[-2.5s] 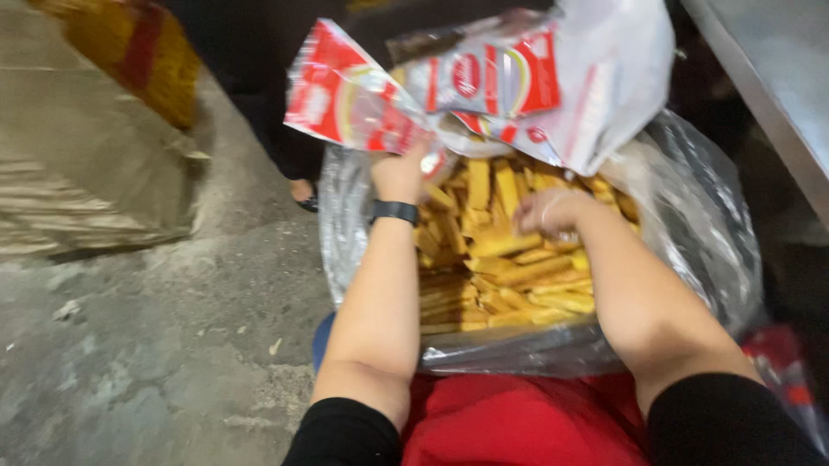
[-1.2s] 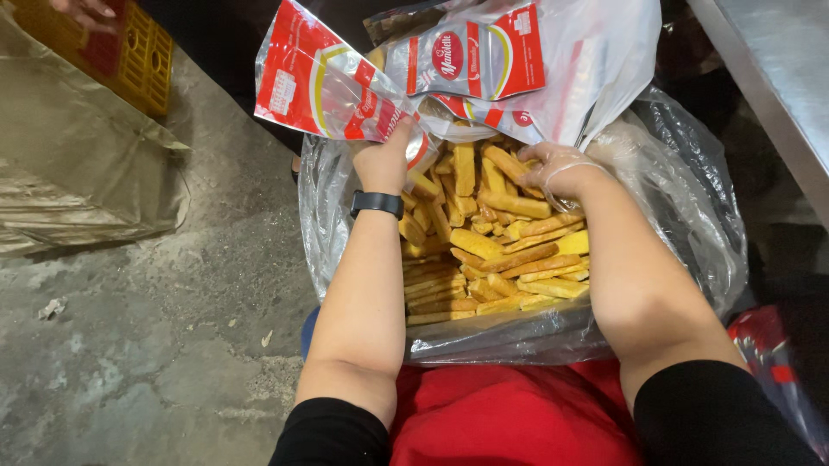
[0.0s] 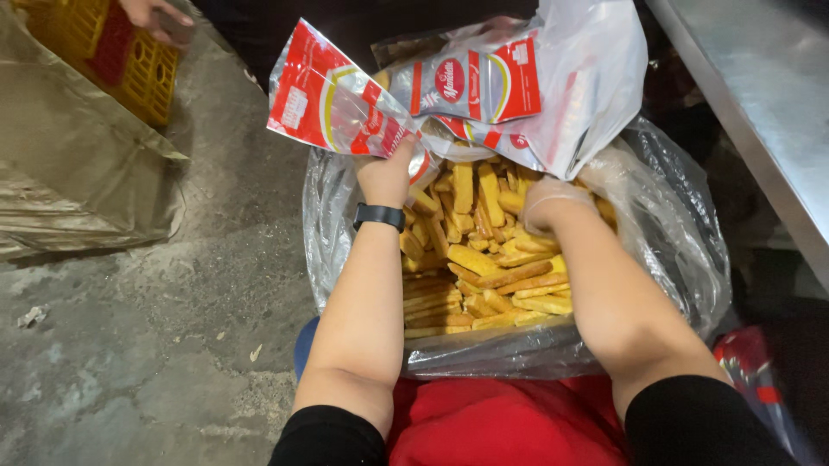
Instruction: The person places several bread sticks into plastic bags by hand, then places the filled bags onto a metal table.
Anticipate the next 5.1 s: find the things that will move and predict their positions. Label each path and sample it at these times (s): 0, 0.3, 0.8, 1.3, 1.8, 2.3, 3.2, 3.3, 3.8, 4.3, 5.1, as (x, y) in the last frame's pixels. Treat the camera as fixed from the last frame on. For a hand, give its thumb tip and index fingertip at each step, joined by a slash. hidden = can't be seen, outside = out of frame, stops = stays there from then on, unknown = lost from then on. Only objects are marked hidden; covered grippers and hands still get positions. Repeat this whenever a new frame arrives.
red and clear plastic pouch: (347, 109) (345, 108) (344, 110) (353, 115) (358, 131) (368, 141) (388, 130) (388, 130) (416, 106) (456, 95) (529, 112)
bunch of bread sticks: hidden hidden hidden hidden hidden (494, 164) (450, 170) (447, 169) (424, 132) (458, 115) (515, 104)
left hand: (411, 136)/(388, 126) (410, 139)/(390, 126) (408, 138)/(393, 134) (414, 144)/(392, 132) (396, 134)/(397, 134) (381, 135)/(393, 124) (407, 138)/(422, 128) (406, 137)/(420, 128) (467, 164)/(483, 157) (505, 187)/(519, 171) (545, 244)/(556, 232)
right hand: (538, 218)/(535, 203) (527, 212)/(527, 181) (518, 203)/(504, 165) (516, 206)/(495, 183) (517, 192)/(511, 178) (524, 140)/(529, 129) (466, 184)/(468, 165) (467, 181)/(467, 160) (459, 186)/(456, 155) (510, 147)/(493, 135) (526, 146)/(522, 120)

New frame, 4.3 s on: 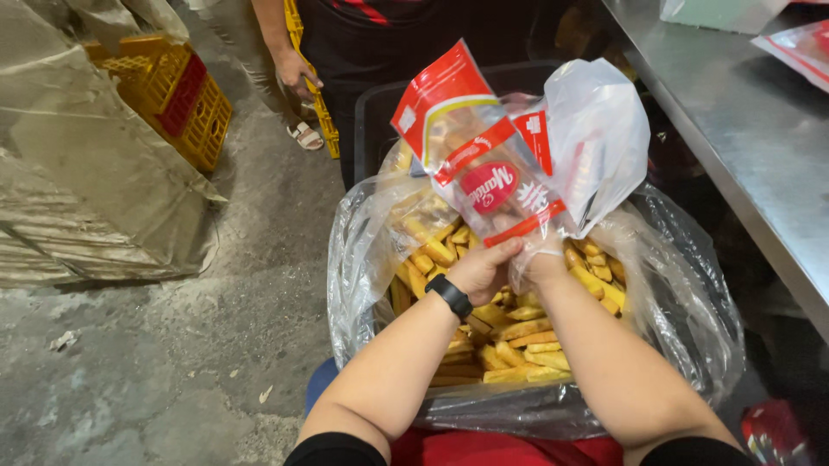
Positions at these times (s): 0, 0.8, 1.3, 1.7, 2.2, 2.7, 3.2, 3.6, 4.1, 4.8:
red and clear plastic pouch: (477, 158) (542, 178) (544, 187) (484, 216) (460, 207) (446, 189) (447, 201) (443, 199) (431, 195) (436, 195)
bunch of bread sticks: (477, 175) (529, 169) (526, 177) (468, 197) (441, 194) (427, 198) (429, 201) (425, 195) (422, 199) (418, 205)
left hand: (518, 243)/(532, 229) (555, 299)/(565, 288) (463, 195)/(456, 184) (455, 198)/(456, 181) (426, 194)/(430, 182) (403, 187)/(401, 171) (424, 183)/(444, 172) (445, 196)/(457, 184) (399, 185)/(414, 175) (398, 185)/(390, 171)
right hand: (524, 207)/(508, 194) (538, 206)/(535, 183) (528, 200)/(539, 162) (471, 251)/(465, 206) (479, 256)/(472, 232) (477, 344)/(473, 290) (542, 356)/(542, 326) (517, 330)/(512, 318) (531, 275)/(528, 271) (536, 255)/(530, 233)

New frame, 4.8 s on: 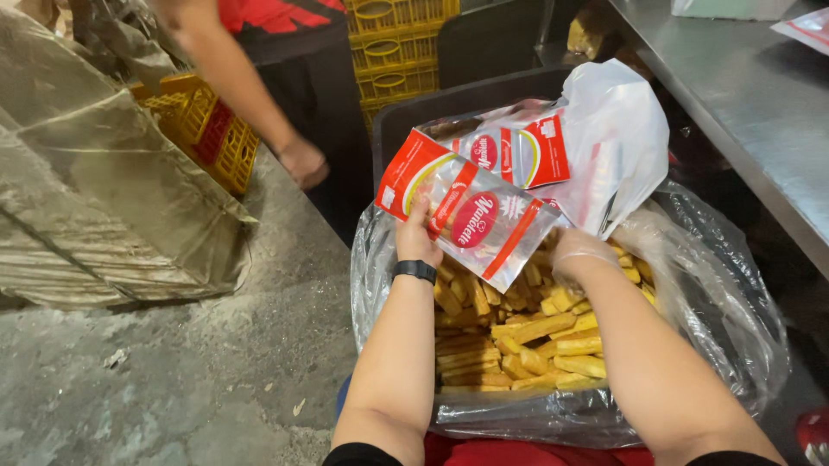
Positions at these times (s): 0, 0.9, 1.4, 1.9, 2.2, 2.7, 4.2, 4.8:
red and clear plastic pouch: (461, 207) (434, 195) (458, 203) (461, 204) (460, 203) (458, 202) (461, 208) (440, 192)
bunch of bread sticks: (444, 217) (416, 212) (440, 216) (444, 214) (445, 213) (444, 212) (446, 218) (427, 204)
bunch of bread sticks: hidden hidden hidden hidden hidden hidden (541, 262) (530, 219)
left hand: (423, 199)/(416, 186) (395, 195)/(400, 185) (419, 197)/(414, 185) (423, 197)/(417, 187) (422, 196)/(414, 189) (419, 196)/(412, 188) (423, 199)/(414, 190) (402, 197)/(403, 185)
right hand: (566, 263)/(558, 241) (582, 204)/(591, 197) (544, 265)/(553, 247) (565, 271)/(562, 255) (566, 245)/(564, 236) (550, 270)/(564, 248) (550, 292)/(552, 248) (533, 247)/(539, 208)

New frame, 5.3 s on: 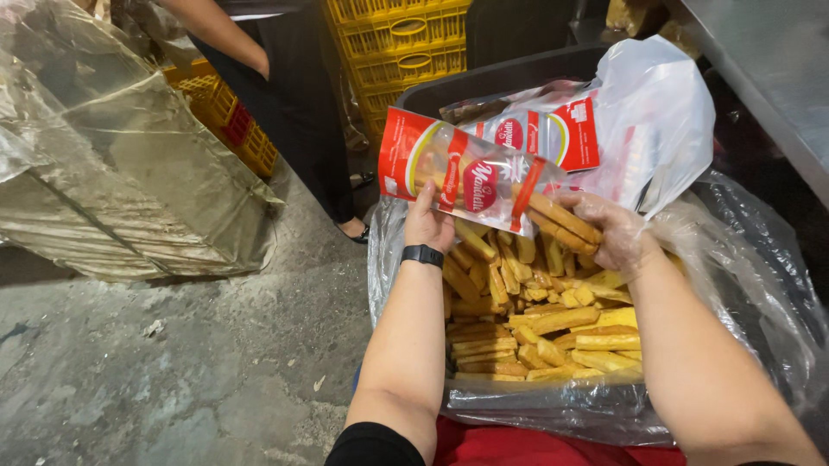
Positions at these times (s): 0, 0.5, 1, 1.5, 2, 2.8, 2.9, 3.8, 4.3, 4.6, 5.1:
red and clear plastic pouch: (466, 176) (478, 172) (496, 177) (499, 177) (504, 182) (425, 172) (432, 177) (450, 180) (443, 173) (439, 171) (498, 184)
bunch of bread sticks: (557, 220) (538, 200) (512, 193) (489, 181) (483, 177) (410, 175) (414, 178) (433, 188) (426, 186) (423, 182) hidden
bunch of bread sticks: hidden hidden hidden hidden hidden hidden hidden (600, 248) (554, 206) (555, 186) (535, 192)
left hand: (431, 184)/(423, 170) (439, 186)/(437, 175) (459, 192)/(461, 172) (463, 191)/(465, 172) (470, 191)/(472, 174) (394, 183)/(408, 169) (401, 187)/(417, 173) (420, 185)/(428, 174) (418, 185)/(419, 173) (418, 184)/(418, 173) (473, 199)/(470, 177)
right hand: (582, 212)/(549, 198) (582, 197)/(582, 189) (561, 203)/(554, 182) (580, 201)/(560, 193) (617, 196)/(549, 168) (595, 251)/(599, 248) (611, 264)/(612, 251) (606, 286)/(608, 277) (564, 226)/(571, 207) (572, 211)/(577, 196) (570, 212)/(572, 197)

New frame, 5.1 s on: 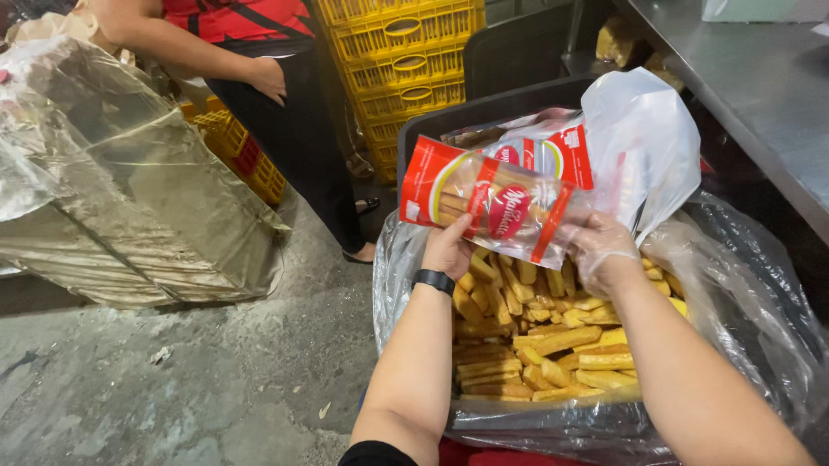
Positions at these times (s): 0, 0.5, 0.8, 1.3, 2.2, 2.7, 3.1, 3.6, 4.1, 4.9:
red and clear plastic pouch: (492, 203) (492, 215) (476, 208) (467, 199) (480, 201) (480, 199) (482, 193) (484, 195) (492, 198) (499, 203)
bunch of bread sticks: (528, 210) (482, 199) hidden hidden hidden hidden hidden hidden hidden hidden
left hand: (468, 217)/(464, 197) (475, 224)/(477, 209) (469, 218)/(468, 202) (462, 210)/(458, 196) (463, 212)/(464, 202) (459, 211)/(466, 204) (468, 217)/(472, 207) (474, 218)/(474, 208) (479, 222)/(475, 207) (484, 225)/(482, 210)
right hand: (563, 228)/(564, 214) (545, 249)/(528, 214) (538, 247)/(534, 212) (550, 256)/(569, 198) (524, 252)/(527, 236) (521, 255)/(520, 245) (536, 239)/(532, 227) (538, 237)/(536, 228) (542, 232)/(543, 228) (550, 228)/(555, 230)

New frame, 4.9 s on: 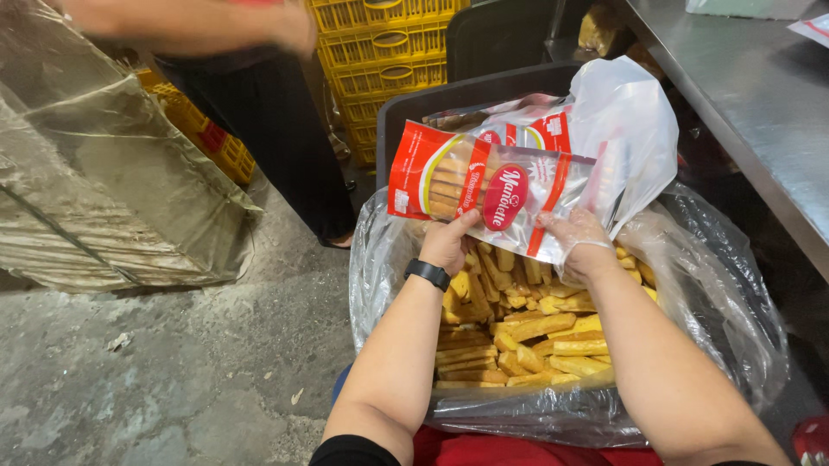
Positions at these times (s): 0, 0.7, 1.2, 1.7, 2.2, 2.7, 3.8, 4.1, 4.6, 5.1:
red and clear plastic pouch: (490, 192) (499, 197) (500, 198) (523, 211) (542, 271) (523, 274) (725, 166) outside hidden hidden
left hand: (474, 213)/(472, 198) (479, 218)/(473, 197) (482, 220)/(480, 201) (502, 239)/(501, 269) (532, 245)/(528, 228) (503, 222)/(497, 222) (480, 217)/(469, 197) (489, 223)/(479, 202) (500, 219)/(492, 199) (492, 231)/(485, 215)
right hand: (540, 218)/(544, 220) (552, 210)/(558, 196) (563, 201)/(566, 187) (588, 193)/(596, 181) (532, 236)/(532, 246) (509, 251)/(507, 253) (807, 166)/(799, 139) outside (699, 201)/(703, 185) (535, 291)/(536, 272)

